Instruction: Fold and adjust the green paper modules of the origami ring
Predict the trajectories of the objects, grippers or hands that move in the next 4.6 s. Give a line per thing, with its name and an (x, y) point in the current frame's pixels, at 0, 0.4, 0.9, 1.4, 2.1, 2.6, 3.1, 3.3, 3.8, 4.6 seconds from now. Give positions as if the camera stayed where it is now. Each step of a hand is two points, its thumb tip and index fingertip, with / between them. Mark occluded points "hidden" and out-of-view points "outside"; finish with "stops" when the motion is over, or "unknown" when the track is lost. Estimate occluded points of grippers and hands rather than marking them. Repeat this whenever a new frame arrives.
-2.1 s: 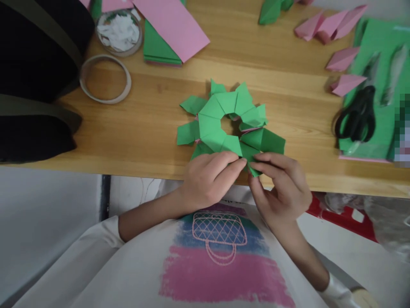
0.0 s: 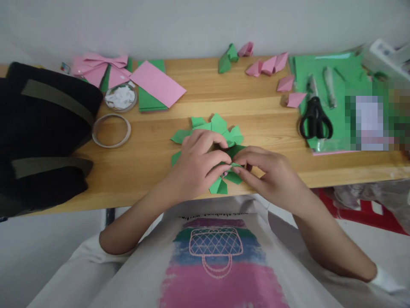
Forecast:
green origami ring: (210, 151) (212, 152) (215, 152) (214, 148) (212, 148) (213, 151) (217, 160) (219, 162) stops
left hand: (228, 163)/(227, 165) (227, 160)/(225, 166) (214, 160)/(216, 163) (217, 173)/(216, 159) (215, 171)/(215, 158) (218, 177)/(218, 165) (222, 186)/(222, 173) (223, 189)/(223, 176) stops
right hand: (235, 168)/(233, 175) (235, 170)/(230, 174) (234, 166)/(233, 175) (232, 169)/(231, 177) (229, 168)/(233, 178) (231, 174)/(233, 183) (234, 182)/(236, 193) (234, 185)/(244, 195) (230, 186)/(228, 181) (230, 179)/(232, 171)

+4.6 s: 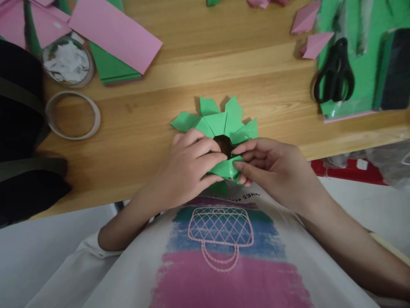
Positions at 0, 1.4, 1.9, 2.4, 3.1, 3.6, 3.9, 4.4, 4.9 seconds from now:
green origami ring: (219, 144) (218, 140) (214, 127) stops
left hand: (224, 173)/(225, 160) (222, 170)/(223, 158) (211, 156)/(216, 149) (223, 173)/(232, 171) (231, 162)/(233, 183) (235, 162)/(232, 180) (234, 164)/(230, 180) (234, 162)/(229, 179) (233, 161)/(229, 185)
right hand: (232, 163)/(233, 154) (234, 161)/(234, 155) (242, 168)/(237, 169) (240, 169)/(234, 168) (237, 170)/(232, 168) (238, 170)/(229, 167) (237, 172)/(226, 173) (239, 171)/(229, 172) (239, 172)/(231, 174)

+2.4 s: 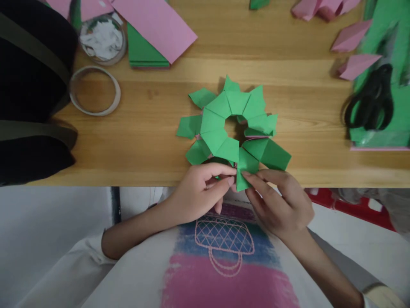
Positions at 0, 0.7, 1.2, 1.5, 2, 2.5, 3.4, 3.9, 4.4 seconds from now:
left hand: (232, 179)/(242, 180) (244, 170)/(242, 193) (250, 170)/(242, 189) (249, 172)/(239, 189) (249, 171)/(239, 187) (248, 169)/(237, 194) (242, 170)/(231, 195) (245, 165)/(235, 193) (244, 171)/(235, 191)
right hand: (251, 179)/(246, 177) (248, 180)/(243, 176) (250, 181)/(241, 175) (249, 182)/(236, 180) (251, 182)/(239, 180) (251, 182)/(241, 182) (250, 187)/(238, 182) (252, 180)/(241, 183) (249, 184)/(242, 181)

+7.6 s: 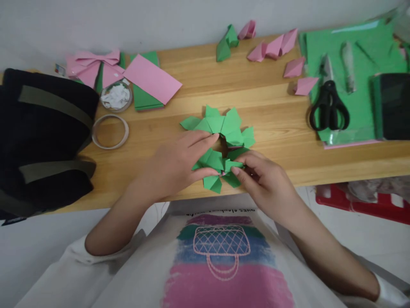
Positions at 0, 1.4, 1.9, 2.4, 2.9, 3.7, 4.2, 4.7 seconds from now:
green origami ring: (218, 147) (218, 153) stops
left hand: (223, 170)/(220, 141) (215, 179)/(216, 173) stops
right hand: (234, 168)/(234, 177) (227, 175)/(233, 187) (231, 177)/(228, 165) (230, 174)/(232, 172) (226, 172)/(233, 169) (227, 172)/(235, 172) (226, 178)/(233, 171) (230, 178)/(236, 171)

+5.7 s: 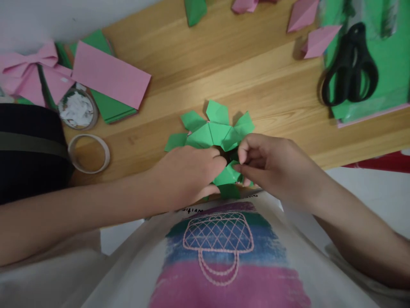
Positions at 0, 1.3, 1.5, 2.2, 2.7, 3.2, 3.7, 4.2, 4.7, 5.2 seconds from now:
green origami ring: (218, 151) (214, 151) (214, 151) (212, 152) (209, 153) (208, 153) (210, 153) (207, 152) stops
right hand: (237, 168)/(244, 167) (240, 172)/(242, 170) (237, 172)/(241, 168) (230, 173)/(239, 173) (230, 171)/(233, 170) (226, 169)/(232, 169) (232, 172)/(237, 171) (224, 168)/(236, 171) (221, 173)/(230, 171) (222, 173)/(228, 172)

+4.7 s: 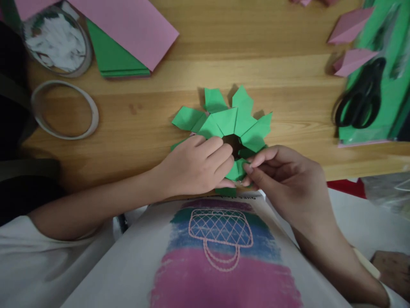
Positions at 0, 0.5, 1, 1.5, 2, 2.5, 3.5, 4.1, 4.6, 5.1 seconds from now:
green origami ring: (226, 141) (226, 142) (218, 149) (226, 161) (231, 170) (238, 166) (242, 164) (241, 174) (227, 172) (229, 151)
left hand: (239, 185)/(219, 161) (229, 170)/(215, 172) (215, 168)/(209, 177) (222, 176)/(217, 184) (224, 185)/(220, 194) (232, 188)/(233, 194) (237, 173)/(247, 180) (217, 182)/(229, 180) (215, 192)/(216, 196) (198, 154)/(201, 159)
right hand: (240, 169)/(251, 168) (241, 168)/(249, 169) (234, 166)/(239, 169) (244, 176)/(245, 173) (249, 184)/(250, 184) (261, 201)/(261, 204) (246, 188)/(256, 188) (279, 192)/(263, 193) (255, 194)/(260, 186) (227, 159)/(243, 170)

